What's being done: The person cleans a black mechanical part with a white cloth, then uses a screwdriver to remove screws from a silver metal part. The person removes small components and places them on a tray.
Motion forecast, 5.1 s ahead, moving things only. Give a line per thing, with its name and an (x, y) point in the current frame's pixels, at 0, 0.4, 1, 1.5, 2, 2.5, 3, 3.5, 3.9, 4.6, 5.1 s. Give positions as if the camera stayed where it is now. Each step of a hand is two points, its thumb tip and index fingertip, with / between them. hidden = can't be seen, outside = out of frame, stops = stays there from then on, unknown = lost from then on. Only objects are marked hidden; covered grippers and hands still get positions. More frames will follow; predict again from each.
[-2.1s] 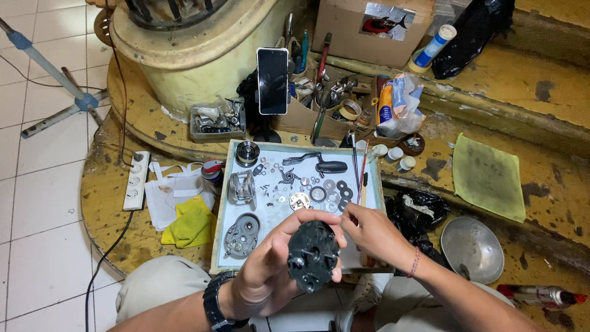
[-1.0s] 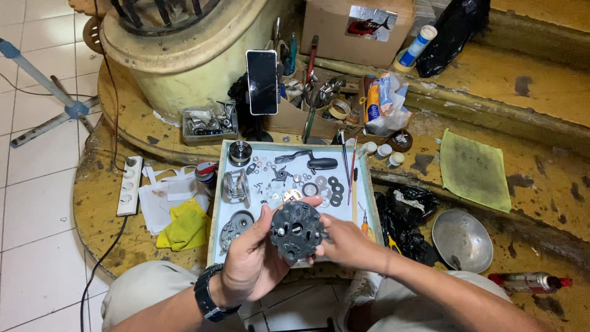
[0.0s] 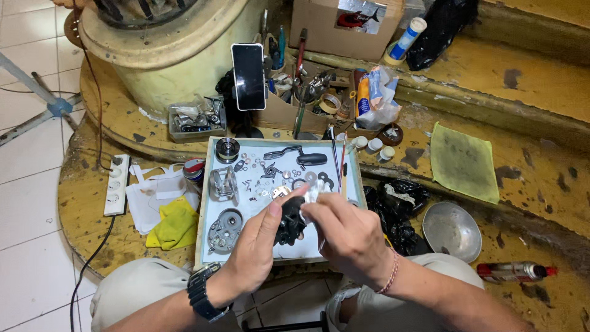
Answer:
black round reel side plate: (290, 221) (290, 219) (305, 212) (308, 214) (307, 216) (292, 221) (238, 177) (242, 191) (264, 201) (287, 154) (276, 147)
small white cloth: (314, 193) (311, 183) (313, 179) (310, 179) (317, 174) (329, 186) (328, 190) (303, 241) stops
left hand: (278, 205)/(306, 187) (279, 215)/(301, 181) (305, 227)/(306, 183) (313, 234)/(313, 190) (302, 225)/(310, 182) (265, 195)/(312, 187) (233, 166)/(242, 161) (245, 186)/(236, 171) (257, 188)/(257, 179) (280, 139)/(280, 135) (274, 135)/(274, 134)
right hand: (308, 212)/(308, 204) (308, 207)/(307, 204) (315, 204)/(314, 201) (312, 200)/(321, 203) (318, 191)/(326, 190) (329, 204)/(331, 199) (332, 184)/(326, 182) (304, 256)/(306, 245) (346, 196)/(340, 187) (364, 148)/(359, 160) (352, 153)/(358, 170)

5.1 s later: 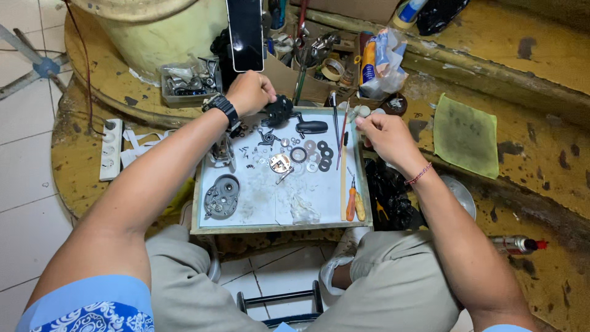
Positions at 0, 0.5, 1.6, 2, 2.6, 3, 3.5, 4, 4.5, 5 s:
black round reel side plate: (277, 111) (283, 122) (282, 124) (284, 125) (272, 133) stops
silver metal reel side cover: (222, 196) (222, 196) (222, 196) (222, 196) (222, 196) (222, 196) (247, 195) (306, 273) (301, 258) (267, 214)
metal tweezers: hidden hidden hidden hidden (329, 245) (334, 257) (340, 273) stops
left hand: (275, 99)/(275, 97) (279, 112)/(280, 112) (280, 116)/(280, 114) (281, 117)/(280, 112) (248, 85)/(230, 114) (246, 209)/(219, 169) (263, 219)/(241, 181) (340, 297)/(314, 243) (335, 276)/(303, 232) (249, 188)/(262, 188)
right hand: (358, 120)/(362, 139) (350, 133)/(351, 143) (332, 158)/(327, 164) (324, 167)/(320, 165) (334, 168)/(334, 184) (333, 179)/(338, 169) (336, 122)/(339, 125) (332, 112)/(331, 114) (327, 112)/(329, 113) (359, 86)/(366, 82)

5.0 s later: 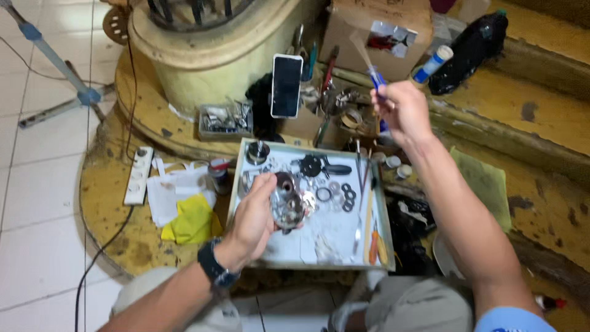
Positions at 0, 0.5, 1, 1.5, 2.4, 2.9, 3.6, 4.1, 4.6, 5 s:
silver metal reel side cover: (287, 200) (292, 180) (292, 177) (298, 211) (258, 193) (258, 193) (262, 183) stops
blue-handled screwdriver: (376, 81) (354, 163) (335, 178) (325, 172) (311, 194) (312, 195) (306, 201) (306, 205) (305, 205) (304, 200)
left hand: (272, 174)/(283, 176) (255, 151)/(290, 146) (248, 152)/(286, 152) (294, 172)/(331, 198) (253, 169)/(276, 166) (265, 194)/(272, 164) (259, 186)/(265, 170) (260, 187)/(266, 177) stops
right hand: (379, 90)/(385, 86) (340, 172)/(337, 169) (315, 182)/(316, 190) (306, 180)/(308, 190) (316, 200)/(306, 192) (318, 203)/(308, 194) (309, 209)/(301, 200) (307, 212)/(296, 201) stops

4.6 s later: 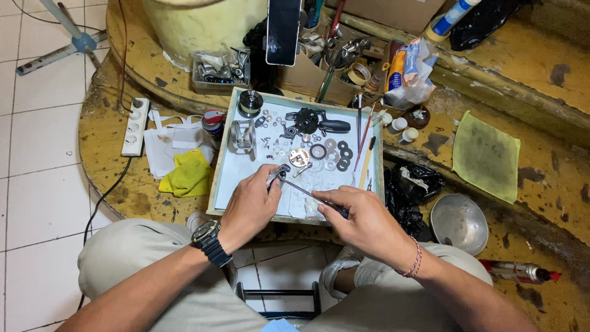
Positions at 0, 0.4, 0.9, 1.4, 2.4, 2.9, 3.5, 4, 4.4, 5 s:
silver metal reel side cover: (277, 177) (277, 175) (276, 172) (278, 177) (263, 177) (267, 176) (272, 182) (273, 186) (271, 189) (268, 193)
blue-handled screwdriver: (319, 199) (318, 195) (315, 189) (327, 182) (313, 188) (313, 190) (313, 193) (310, 188) (308, 188) (303, 187)
left hand: (272, 179)/(278, 169) (272, 178)/(277, 167) (272, 177)/(276, 167) (265, 150)/(287, 150) (264, 145)/(282, 158) (266, 149)/(284, 159) (273, 155)/(286, 167) (274, 158)/(286, 174) (273, 159)/(285, 177) (272, 162)/(284, 180)
right hand: (322, 208)/(309, 195) (321, 206)/(308, 193) (319, 199)/(310, 189) (330, 191)/(318, 177) (313, 190)/(301, 184) (316, 193)/(304, 188) (315, 194)/(302, 189) (314, 197)/(308, 195) (317, 199)/(309, 190) (318, 198)/(306, 183)

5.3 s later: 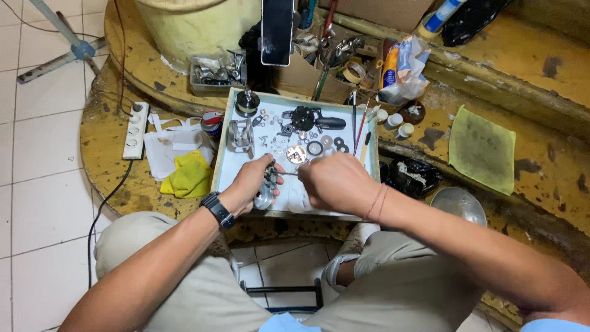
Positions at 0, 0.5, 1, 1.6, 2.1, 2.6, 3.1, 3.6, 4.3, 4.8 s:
silver metal reel side cover: (266, 186) (265, 186) (268, 182) (278, 185) (286, 185) (289, 185) (290, 187) (291, 184) (287, 176) (284, 178)
blue-handled screwdriver: (301, 174) (297, 172) (297, 161) (307, 145) (311, 142) (312, 139) (311, 149) (315, 145) (305, 141) (303, 138)
left hand: (272, 157)/(282, 173) (270, 157)/(281, 170) (268, 152)/(283, 170) (279, 148)/(291, 158) (287, 161)/(295, 159) (289, 163)/(297, 161) (295, 168)/(299, 164) (298, 162)/(302, 160) (290, 158)/(297, 153) (285, 159)/(296, 156)
right hand: (312, 193)/(314, 189) (314, 182)/(310, 179) (298, 167)/(292, 152) (305, 140)/(316, 103) (306, 138)/(315, 111) (304, 139)/(315, 115) (306, 157)/(304, 136) (306, 152)/(309, 125) (307, 139)/(299, 123) (313, 128)/(306, 106)

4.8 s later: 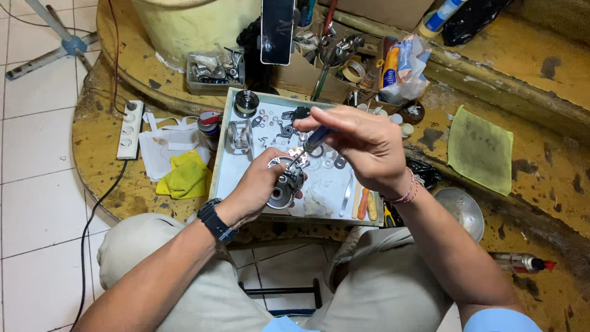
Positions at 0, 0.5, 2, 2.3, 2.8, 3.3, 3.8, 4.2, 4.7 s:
silver metal reel side cover: (285, 184) (285, 185) (271, 178) (270, 179) (275, 181) (273, 184) (272, 178) (284, 174) (278, 174)
blue-handled screwdriver: (309, 146) (306, 148) (320, 136) (353, 134) (369, 116) (330, 151) (331, 153) (326, 161) (315, 161)
left hand: (286, 164)/(297, 160) (287, 165)/(297, 160) (272, 160)/(281, 154) (272, 160)/(281, 155) (278, 164)/(287, 158) (280, 171)/(282, 155) (277, 175)/(275, 160) (295, 174)/(293, 158) (284, 171)/(289, 155)
right hand: (319, 135)/(313, 113) (313, 147)/(312, 117) (331, 130)/(335, 103) (359, 113)/(369, 88) (393, 116)/(405, 114) (344, 162)/(325, 152) (336, 165)/(330, 162) (310, 160)/(315, 167) (306, 161)/(305, 168)

